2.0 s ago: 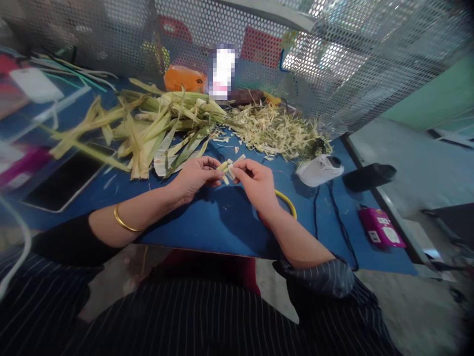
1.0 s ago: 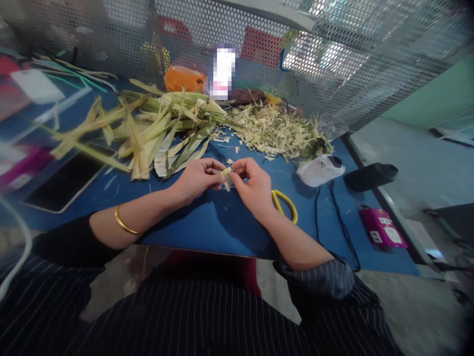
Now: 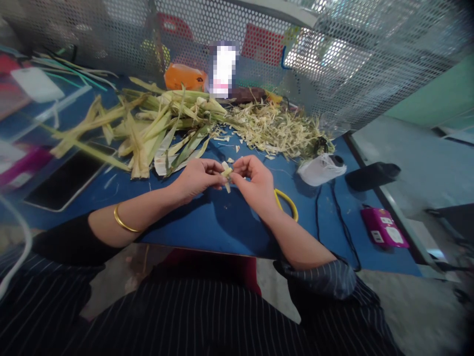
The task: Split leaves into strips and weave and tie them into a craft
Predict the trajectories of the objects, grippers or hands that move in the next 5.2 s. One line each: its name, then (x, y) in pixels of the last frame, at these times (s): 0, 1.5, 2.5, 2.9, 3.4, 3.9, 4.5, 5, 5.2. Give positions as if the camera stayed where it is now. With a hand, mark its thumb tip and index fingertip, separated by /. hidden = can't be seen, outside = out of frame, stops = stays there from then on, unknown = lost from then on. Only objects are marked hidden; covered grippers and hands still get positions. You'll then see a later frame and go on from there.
cross-shaped tied leaf craft: (227, 174) (227, 176) (224, 169) (220, 166) (224, 165) (225, 168) (227, 180) (229, 188) (229, 190)
left hand: (231, 181)/(227, 176) (234, 179)/(227, 185) (228, 170)/(227, 170) (224, 161)/(222, 162) (230, 167)/(227, 162) (228, 163)/(229, 170) (232, 181)/(229, 185) (236, 187)/(226, 198) (236, 191)/(226, 204)
right hand: (232, 175)/(235, 167) (242, 163)/(241, 164) (213, 194)/(214, 196) (227, 173)/(232, 170) (227, 179)/(230, 191) (237, 160)/(237, 170) (236, 165)/(238, 164) (228, 173)/(230, 177) (231, 170)/(233, 175)

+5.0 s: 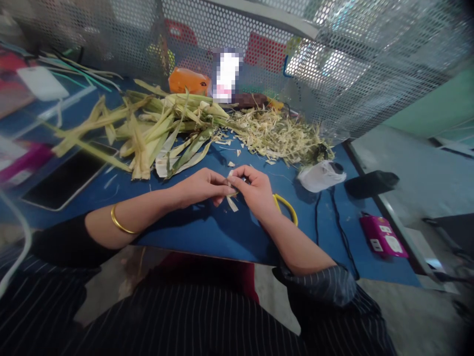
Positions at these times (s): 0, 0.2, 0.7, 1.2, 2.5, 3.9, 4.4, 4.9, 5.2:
cross-shaped tied leaf craft: (230, 192) (230, 194) (227, 170) (226, 171) (226, 171) (228, 188) (234, 167) (228, 167) (230, 183)
left hand: (237, 191)/(226, 202) (236, 196)/(227, 207) (231, 176)/(230, 176) (232, 176)/(229, 178) (235, 172)/(229, 169) (236, 189)/(231, 195) (234, 170)/(235, 165) (229, 168)/(231, 166) (237, 184)/(233, 185)
right hand: (230, 177)/(231, 181) (232, 174)/(234, 179) (220, 191)/(211, 185) (218, 194)/(218, 200) (226, 181)/(229, 193) (235, 172)/(235, 175) (217, 181)/(213, 188) (229, 176)/(235, 188) (239, 167)/(240, 169)

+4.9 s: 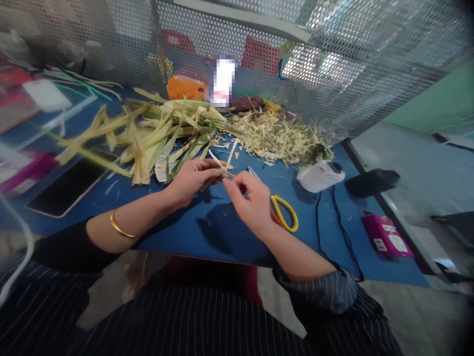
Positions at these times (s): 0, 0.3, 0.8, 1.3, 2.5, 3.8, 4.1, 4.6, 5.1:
cross-shaped tied leaf craft: (225, 169) (228, 185) (226, 183) (225, 174) (222, 177) (222, 185) stops
green leaf strip: hidden hidden hidden hidden hidden (304, 165) (297, 164) (300, 122) (235, 161)
left hand: (227, 171)/(228, 168) (235, 186)/(231, 187) (231, 182)/(228, 183) (224, 175)/(226, 174) (224, 176)/(223, 177) (218, 204)/(219, 193) (217, 204)/(217, 192) (221, 176)/(221, 174) (240, 161)/(234, 162)
right hand: (227, 179)/(233, 191) (236, 169)/(238, 171) (235, 171)/(237, 174) (226, 179)/(222, 183) (231, 181)/(230, 183) (307, 162)/(304, 161) (300, 171)/(300, 167) (303, 124)/(303, 125) (238, 164)/(236, 159)

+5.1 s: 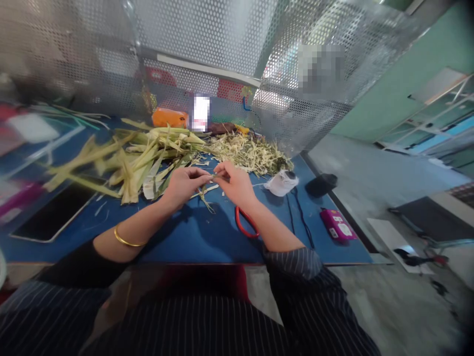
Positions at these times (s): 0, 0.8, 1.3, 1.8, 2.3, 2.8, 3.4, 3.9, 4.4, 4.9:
green leaf strip: (213, 176) (218, 182) (220, 184) (222, 177) (218, 173) (218, 182) (217, 180) (225, 177) (223, 177) (214, 174)
left hand: (216, 176)/(212, 177) (219, 186)/(217, 188) (219, 188)/(216, 191) (213, 185)/(208, 185) (204, 177)/(204, 174) (217, 182)/(215, 187) (217, 181)/(215, 185) (218, 189)/(212, 190) (212, 174)/(209, 180) (217, 185)/(213, 190)
right hand: (215, 179)/(214, 175) (220, 176)/(222, 180) (223, 177)/(224, 179) (235, 168)/(235, 171) (233, 167)/(230, 166) (221, 177)/(220, 177) (222, 174)/(220, 174) (237, 165)/(237, 171) (225, 179)/(226, 181) (215, 194)/(211, 195)

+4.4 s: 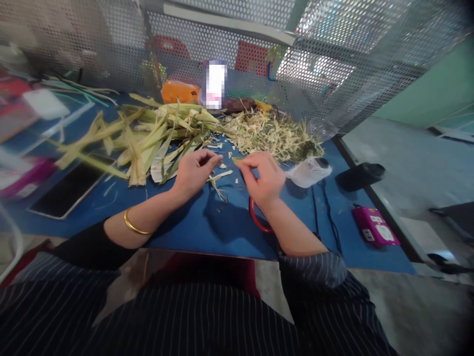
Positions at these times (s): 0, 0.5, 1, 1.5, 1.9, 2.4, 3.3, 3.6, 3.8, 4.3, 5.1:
green leaf strip: (237, 161) (226, 158) (225, 156) (229, 159) (228, 159) (229, 158) (236, 157) (231, 159) (227, 159) stops
left hand: (224, 158)/(221, 164) (230, 171)/(224, 176) (230, 166)/(223, 165) (231, 166)/(227, 169) (231, 167)/(224, 167) (232, 167)/(226, 172) (211, 142)/(207, 136) (233, 172)/(229, 172) (232, 168)/(224, 173) (229, 166)/(221, 169) (228, 169)/(224, 172)
right hand: (240, 164)/(240, 167) (226, 181)/(222, 182) (225, 171)/(227, 174) (226, 172)/(232, 177) (226, 169)/(235, 164) (226, 170)/(234, 163) (234, 166)/(239, 160) (228, 171)/(233, 163) (228, 171)/(231, 164) (230, 171)/(229, 166) (230, 170)/(228, 175)

